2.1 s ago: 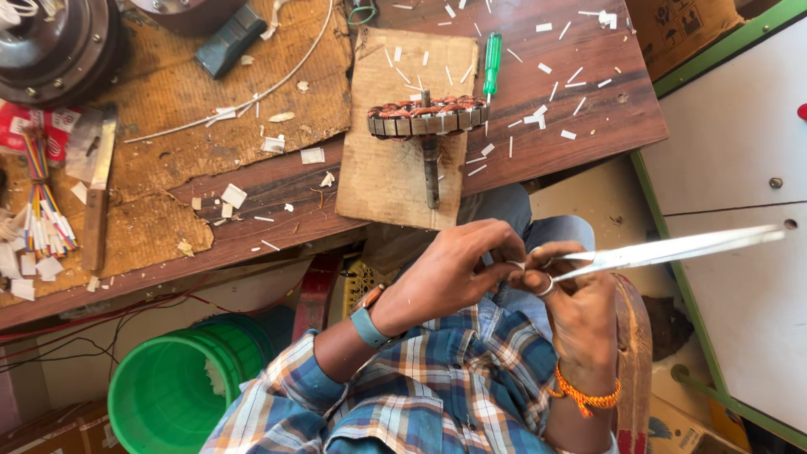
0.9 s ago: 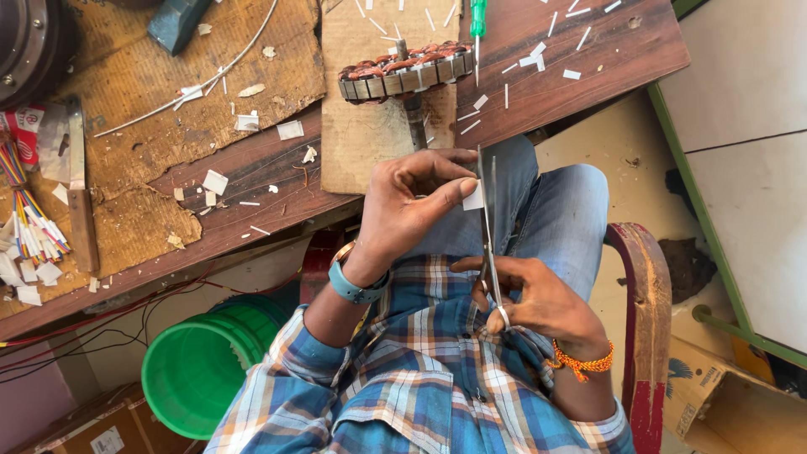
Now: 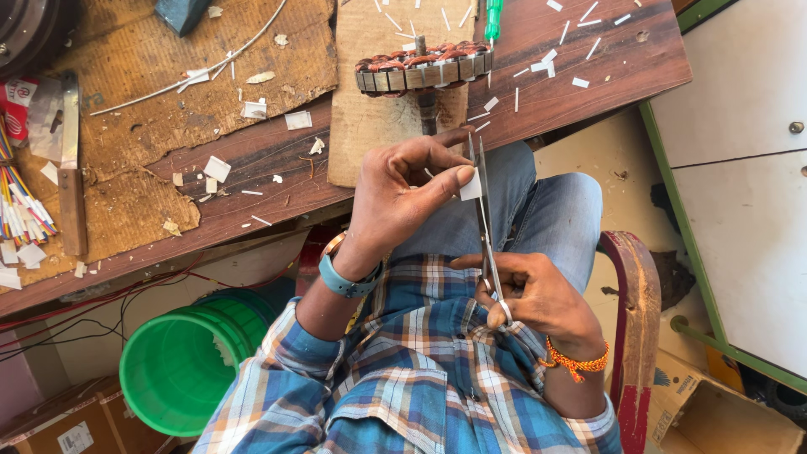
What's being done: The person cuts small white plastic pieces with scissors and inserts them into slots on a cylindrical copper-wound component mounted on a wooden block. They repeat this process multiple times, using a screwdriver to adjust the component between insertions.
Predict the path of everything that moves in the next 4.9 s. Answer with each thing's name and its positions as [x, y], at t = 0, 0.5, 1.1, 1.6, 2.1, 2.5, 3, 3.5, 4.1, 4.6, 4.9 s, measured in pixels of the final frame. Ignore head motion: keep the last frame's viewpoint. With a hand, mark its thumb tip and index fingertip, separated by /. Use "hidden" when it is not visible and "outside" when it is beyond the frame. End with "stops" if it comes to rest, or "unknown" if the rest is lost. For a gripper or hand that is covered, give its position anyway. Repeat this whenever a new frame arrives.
steel scissors: [485, 232] [497, 229] [545, 209] [515, 236] [483, 242] [483, 238] [665, 147] [577, 42] stops
small white plastic piece: [470, 187] [477, 178] [489, 189] [487, 179] [486, 187] [484, 183] [469, 179] [466, 187] [497, 193] [480, 184] [479, 177]
left hand: [465, 172]/[465, 172] [477, 163]/[476, 160] [473, 184]/[479, 170] [475, 179]/[487, 164] [474, 185]/[476, 182] [471, 180]/[475, 180] [453, 179]/[460, 178] [455, 190]/[455, 185] [489, 190]/[494, 185] [476, 183]/[477, 176] [470, 181]/[468, 174]
right hand: [484, 324]/[459, 266] [493, 306]/[477, 288] [514, 280]/[489, 230] [488, 313]/[466, 255] [457, 317]/[448, 274] [464, 319]/[459, 285] [625, 220]/[618, 172] [562, 112]/[560, 91] [506, 201]/[508, 191] [487, 190]/[491, 176] [484, 174]/[494, 158]

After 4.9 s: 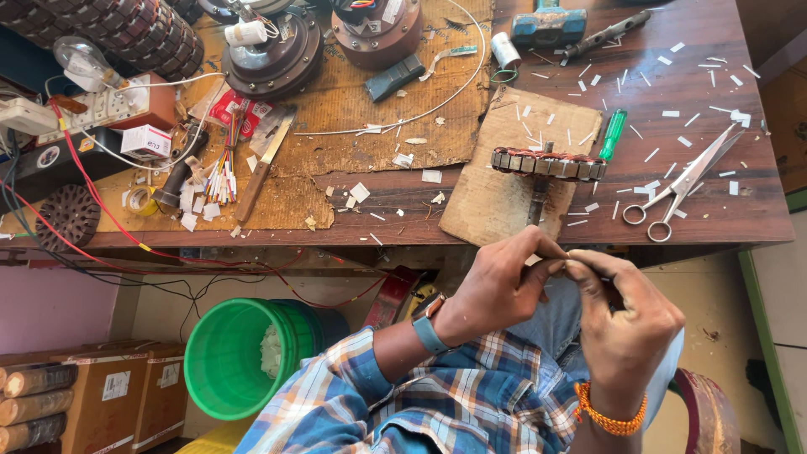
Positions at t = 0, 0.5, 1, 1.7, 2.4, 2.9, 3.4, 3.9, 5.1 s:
copper-wound stator with shaft: [549, 164] [549, 164] [549, 164] [549, 164] [549, 164] [549, 164] [549, 164] [547, 163] [520, 181]
small white plastic piece: [565, 262] [573, 243] [583, 251] [564, 266] [558, 254] [555, 290] [569, 267] [635, 270] [540, 223]
left hand: [556, 264]/[556, 257] [570, 246]/[568, 238] [570, 258]/[574, 246] [560, 267]/[558, 263] [544, 258]/[552, 247] [547, 300]/[555, 281] [549, 272]/[566, 226] [542, 184]/[561, 106] [539, 199]/[555, 164]
right hand: [571, 261]/[584, 250] [575, 249]/[589, 245] [589, 249]/[597, 243] [568, 274]/[580, 261] [561, 257]/[572, 248] [569, 287]/[565, 283] [584, 273]/[584, 266] [638, 265]/[639, 268] [548, 216]/[561, 218]

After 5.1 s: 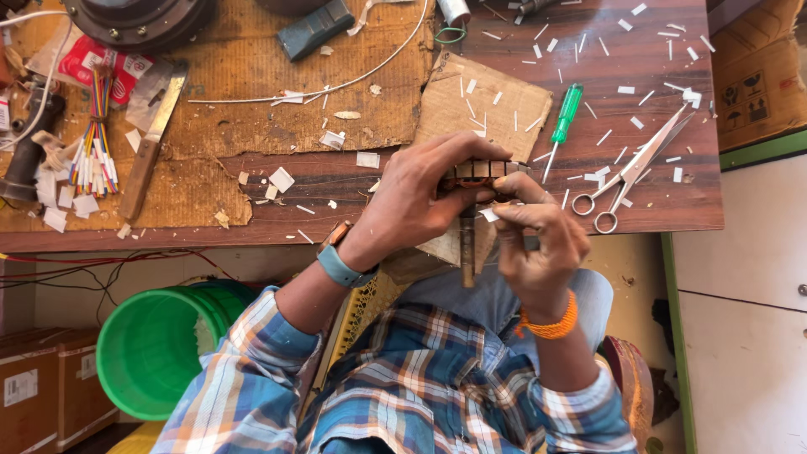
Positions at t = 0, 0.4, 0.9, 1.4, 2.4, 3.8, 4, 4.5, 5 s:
copper-wound stator with shaft: [469, 173] [479, 174] [483, 175] [490, 175] [501, 180] [509, 161] [501, 191] [467, 195] [466, 207]
small white plastic piece: [489, 214] [521, 182] [522, 187] [529, 182] [528, 190] hidden [515, 202] [476, 210] [472, 222]
left hand: [489, 190]/[507, 153] [500, 193]/[515, 154] [505, 196]/[528, 156] [517, 197]/[537, 136] [512, 199]/[518, 161] [537, 178]/[522, 149] [501, 209]/[519, 176] [473, 220]/[468, 171] [471, 226]/[458, 184]
right hand: [498, 206]/[510, 209] [526, 185]/[536, 187] [530, 190]/[537, 191] [537, 187]/[544, 181] [540, 202]/[541, 195] [554, 173]/[546, 163] [513, 204]/[547, 180] [476, 217]/[493, 167] [471, 224]/[483, 178]

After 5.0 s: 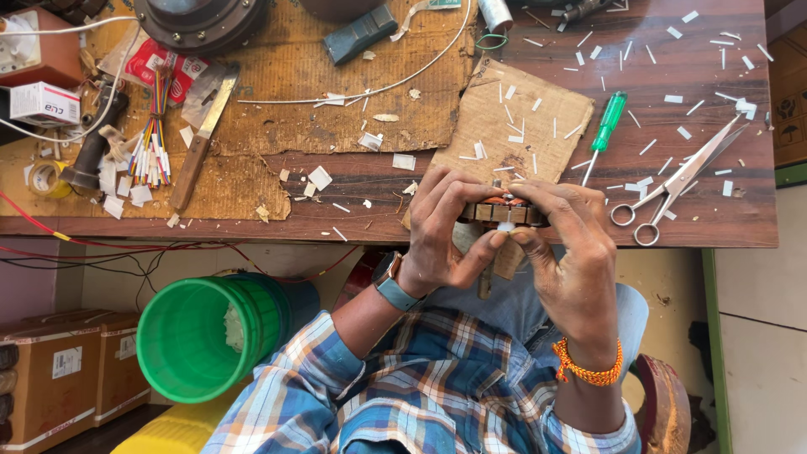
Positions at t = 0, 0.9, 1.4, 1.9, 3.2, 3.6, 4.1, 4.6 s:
steel scissors: [678, 182] [678, 182] [678, 182] [681, 179] hidden [676, 209] [629, 316] [595, 295]
copper-wound stator with shaft: [499, 212] [501, 231] [503, 232] [533, 140] [523, 140] stops
small white plastic piece: hidden hidden hidden hidden [377, 236] [412, 233] [526, 301] [513, 295]
left hand: [505, 231]/[493, 189] [511, 251]/[492, 211] [500, 255]/[502, 213] [533, 160]/[565, 122] [373, 238]/[370, 228] [405, 236]/[403, 218] [517, 300]/[524, 289] [506, 303]/[510, 292]
right hand: [504, 229]/[519, 183] [518, 251]/[521, 202] [515, 249]/[525, 208] [627, 214]/[644, 199] [642, 249]/[649, 237] [674, 263]/[681, 240] [540, 305]/[552, 280] [509, 300]/[519, 281]

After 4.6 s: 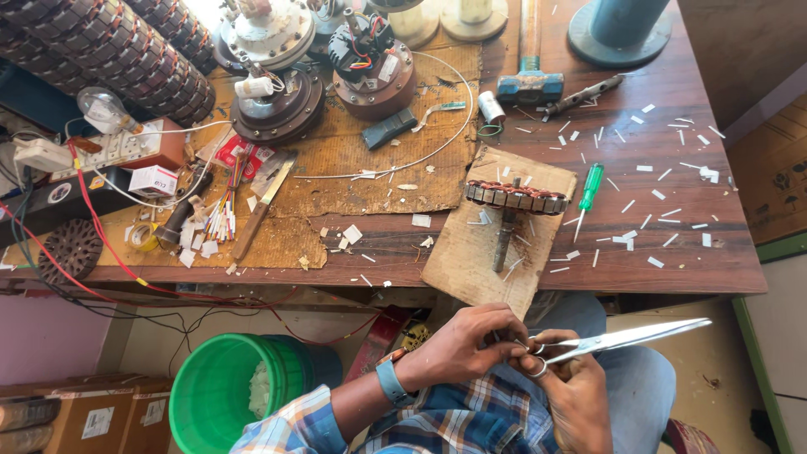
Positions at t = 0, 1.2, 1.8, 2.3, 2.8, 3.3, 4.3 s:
steel scissors: [603, 343] [650, 354] [567, 381] [561, 369] [559, 369] [647, 373] [645, 403]
small white plastic piece: [527, 349] [563, 350] [566, 324] [562, 324] [560, 321] [550, 312] [555, 404]
left hand: [519, 352]/[522, 341] [562, 344]/[576, 329] [565, 315]/[569, 314] [560, 312]/[564, 313] [560, 308]/[561, 310] [554, 309]/[567, 303] [553, 407]/[554, 393]
right hand: [526, 358]/[535, 340] [576, 378]/[584, 348] outside/[518, 400] [529, 450]/[516, 397] [525, 441]/[518, 400] [579, 425]/[568, 387] [561, 418]/[573, 397]

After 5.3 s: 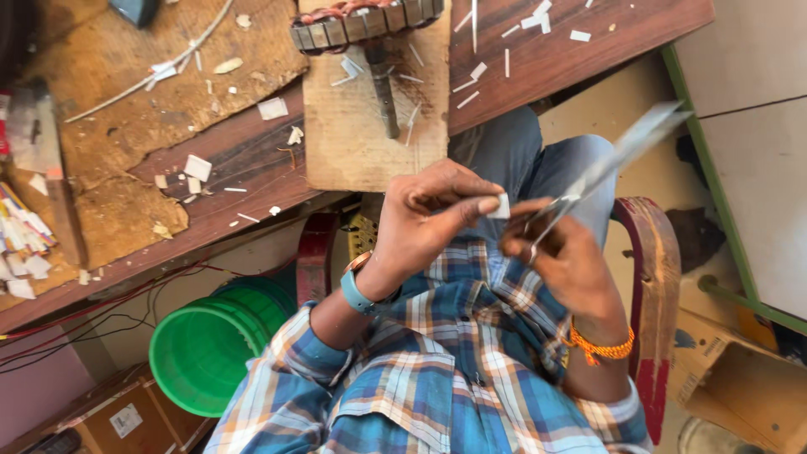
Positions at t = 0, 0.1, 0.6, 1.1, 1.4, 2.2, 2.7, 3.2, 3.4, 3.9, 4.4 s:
steel scissors: [580, 189] [526, 207] [492, 230] [514, 227] [536, 208] [488, 218] [631, 102] [596, 3] stops
small white plastic piece: [499, 206] [488, 185] [477, 179] [464, 153] [459, 133] [468, 155] [441, 144] [476, 162] [479, 141] [499, 160] [484, 144]
left hand: [492, 202]/[496, 187] [482, 184]/[486, 173] [472, 171]/[478, 166] [454, 145]/[458, 143] [448, 142]/[448, 123] [455, 155]/[463, 153] [429, 156]/[435, 129] [465, 169]/[466, 161] [472, 149]/[470, 145] [486, 156]/[490, 152] [477, 141]/[479, 136]
right hand: [505, 249]/[508, 219] [494, 276]/[482, 236] [492, 317]/[473, 274] [508, 299]/[494, 271] [510, 287]/[493, 240] [490, 297]/[483, 268] [614, 177]/[622, 133] [541, 106]/[526, 78] [491, 144]/[488, 125] [503, 164]/[504, 152] [487, 150]/[490, 137]

